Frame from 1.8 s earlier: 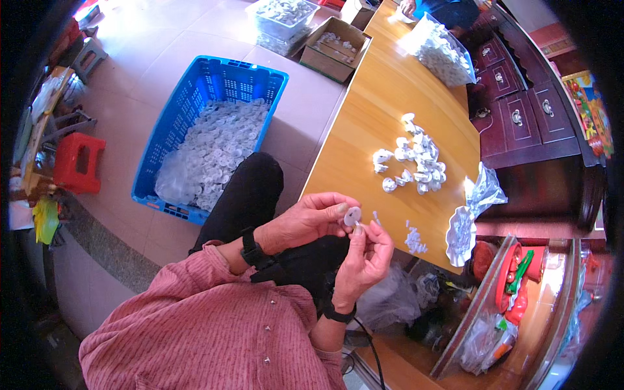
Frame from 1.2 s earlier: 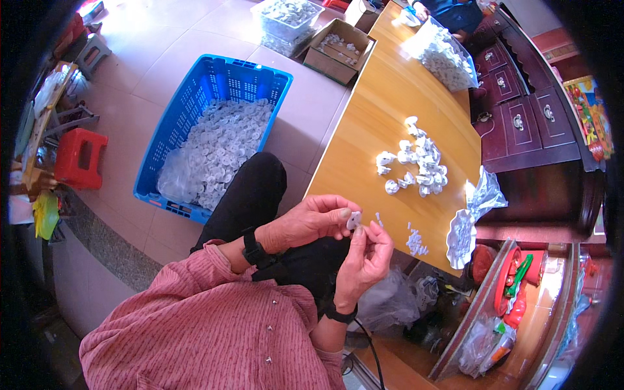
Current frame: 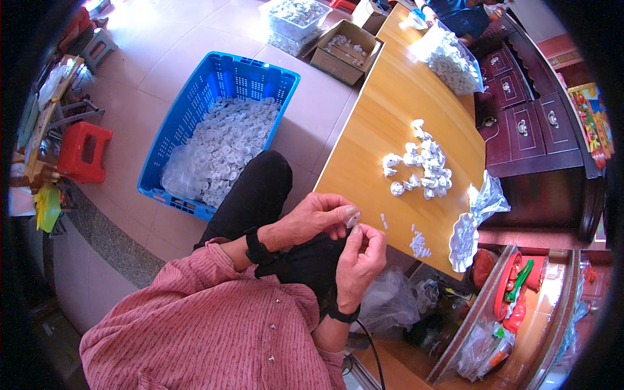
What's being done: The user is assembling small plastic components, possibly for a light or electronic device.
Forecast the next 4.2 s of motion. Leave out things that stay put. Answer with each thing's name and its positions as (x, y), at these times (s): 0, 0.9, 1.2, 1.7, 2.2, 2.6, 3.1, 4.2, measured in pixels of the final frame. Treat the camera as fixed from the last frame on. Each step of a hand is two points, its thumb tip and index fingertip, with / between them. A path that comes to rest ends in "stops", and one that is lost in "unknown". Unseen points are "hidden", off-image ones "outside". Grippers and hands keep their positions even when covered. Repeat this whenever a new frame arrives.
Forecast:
white round plastic part: (353, 220) (351, 221) (339, 199) (276, 143) hidden hidden hidden hidden
white round plastic part: (397, 188) (397, 188) (397, 188) (397, 188) (397, 188) (397, 188) (403, 188) (377, 205)
left hand: (352, 208)/(357, 218) (351, 208)/(356, 219) (336, 187)/(343, 195) (269, 139)/(273, 138) (257, 135)/(261, 135) (354, 175)/(355, 166) (396, 202)/(405, 191) (374, 208)/(379, 200)
right hand: (357, 228)/(359, 229) (357, 226)/(354, 227) (359, 226)/(358, 228) (359, 235)/(359, 236) (378, 239)/(380, 237) (384, 240)/(391, 232) (382, 240)/(391, 230) (378, 242)/(382, 241)

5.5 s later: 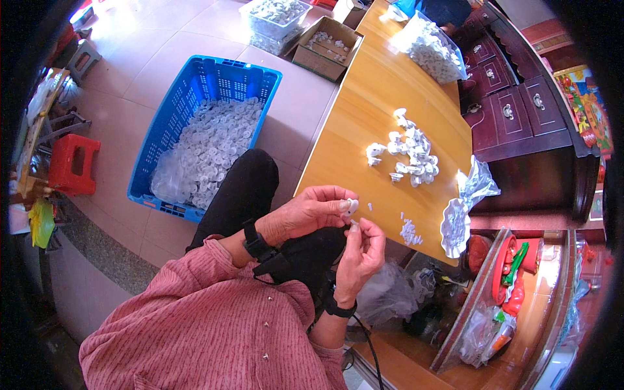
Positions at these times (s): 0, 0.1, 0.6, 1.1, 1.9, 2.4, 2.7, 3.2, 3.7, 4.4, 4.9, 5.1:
white round plastic part: (350, 206) (351, 206) (352, 208) (351, 212) (347, 213) (344, 216) (342, 212) stops
left hand: (344, 202)/(354, 198) (344, 202)/(355, 200) (342, 203)/(354, 200) (340, 213)/(354, 203) (340, 218)/(352, 206) (341, 223)/(351, 212) (338, 220)/(349, 207) (337, 218)/(348, 206) (338, 219)/(348, 208) (338, 221)/(348, 211) (337, 213)/(347, 206) (333, 208)/(345, 203)
right hand: (356, 227)/(360, 223) (356, 227)/(360, 223) (356, 227)/(359, 223) (358, 226)/(369, 217) (355, 223)/(363, 216) (352, 222)/(360, 216) (350, 220)/(357, 216) (350, 220)/(351, 222) (349, 219)/(350, 222) stops

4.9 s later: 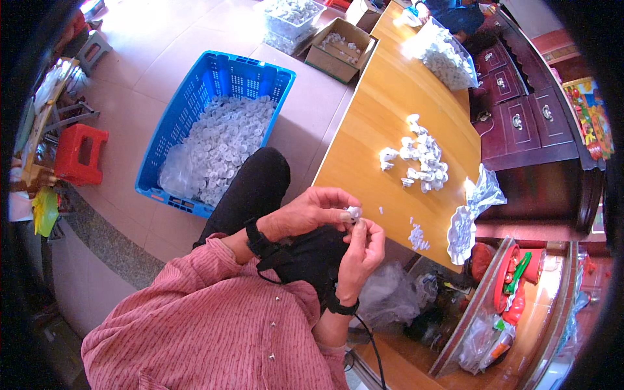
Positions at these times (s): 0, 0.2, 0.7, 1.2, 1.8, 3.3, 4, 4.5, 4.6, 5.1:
white round plastic part: (354, 214) (354, 213) (352, 215) (342, 196) (293, 161) hidden hidden hidden hidden hidden
white round plastic part: (387, 166) (387, 166) (387, 166) (387, 166) (387, 166) (387, 166) (385, 167) (377, 178) (375, 180) (365, 193)
left hand: (349, 215)/(359, 209) (346, 210)/(357, 205) (346, 216)/(358, 211) (338, 196)/(347, 190) (290, 157)/(294, 153) (340, 160)/(340, 148) (379, 189)/(386, 181) (367, 195)/(371, 188) (366, 196)/(370, 188) (362, 195)/(363, 188)
right hand: (362, 222)/(358, 224) (362, 223)/(357, 224) (357, 218)/(356, 223) (352, 221)/(351, 223) (346, 222)/(345, 224) (364, 226)/(365, 227) (373, 223)/(380, 215) (364, 229)/(372, 222) (365, 228)/(371, 224) (369, 228)/(373, 229)

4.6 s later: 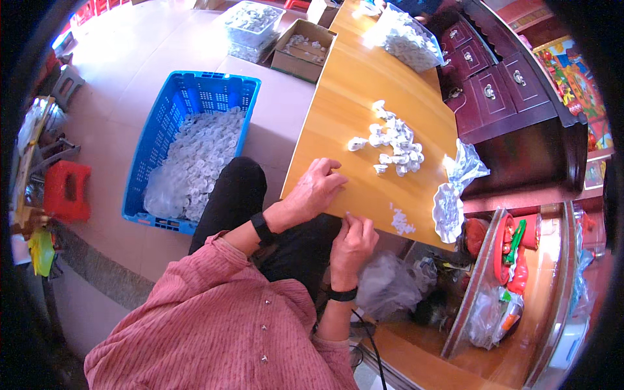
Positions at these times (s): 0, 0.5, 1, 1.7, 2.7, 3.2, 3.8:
white round plastic part: (346, 171) (336, 185) (332, 190) (329, 198) (330, 201) (332, 209) (330, 210)
left hand: (340, 189)/(343, 180) (334, 188)/(335, 181) (328, 189)/(334, 186) (328, 204)/(336, 187) (328, 208)/(337, 191) (328, 220)/(339, 199) (327, 218)/(338, 199)

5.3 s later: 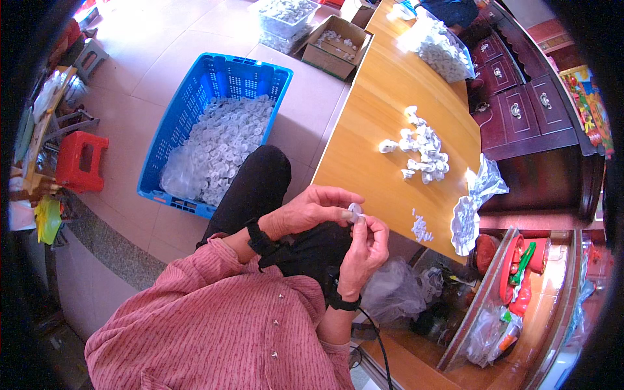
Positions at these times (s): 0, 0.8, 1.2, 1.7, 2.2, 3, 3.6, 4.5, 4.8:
white round plastic part: (355, 212) (354, 215) (354, 216) (354, 216) (352, 216) (353, 212) (334, 185) hidden hidden
left hand: (349, 214)/(362, 201) (346, 217)/(361, 204) (345, 217)/(361, 204) (346, 223)/(360, 207) (346, 224)/(360, 208) (346, 214)/(358, 204) (331, 186)/(342, 176) (427, 332)/(441, 327) (436, 355)/(453, 339)
right hand: (363, 220)/(362, 220) (362, 226)/(362, 226) (361, 226)/(363, 228) (360, 226)/(364, 227) (355, 226)/(362, 226) (359, 222)/(360, 224) (352, 214)/(353, 220) (334, 222)/(337, 224) (324, 220)/(327, 221)

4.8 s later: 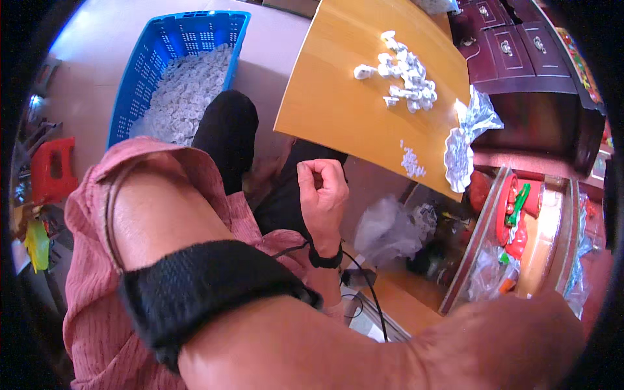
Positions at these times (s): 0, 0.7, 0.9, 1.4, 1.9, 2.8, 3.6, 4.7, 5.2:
left hand: (449, 347)/(470, 320) (446, 385)/(468, 368) outside/(466, 382) outside outside outside outside outside outside
right hand: (302, 165)/(307, 166) (310, 166)/(315, 168) (311, 165)/(315, 169) (308, 165)/(314, 169) (306, 170)/(311, 172) (319, 178)/(321, 179) (301, 173)/(306, 175) (300, 174)/(305, 176) (308, 185)/(313, 188)

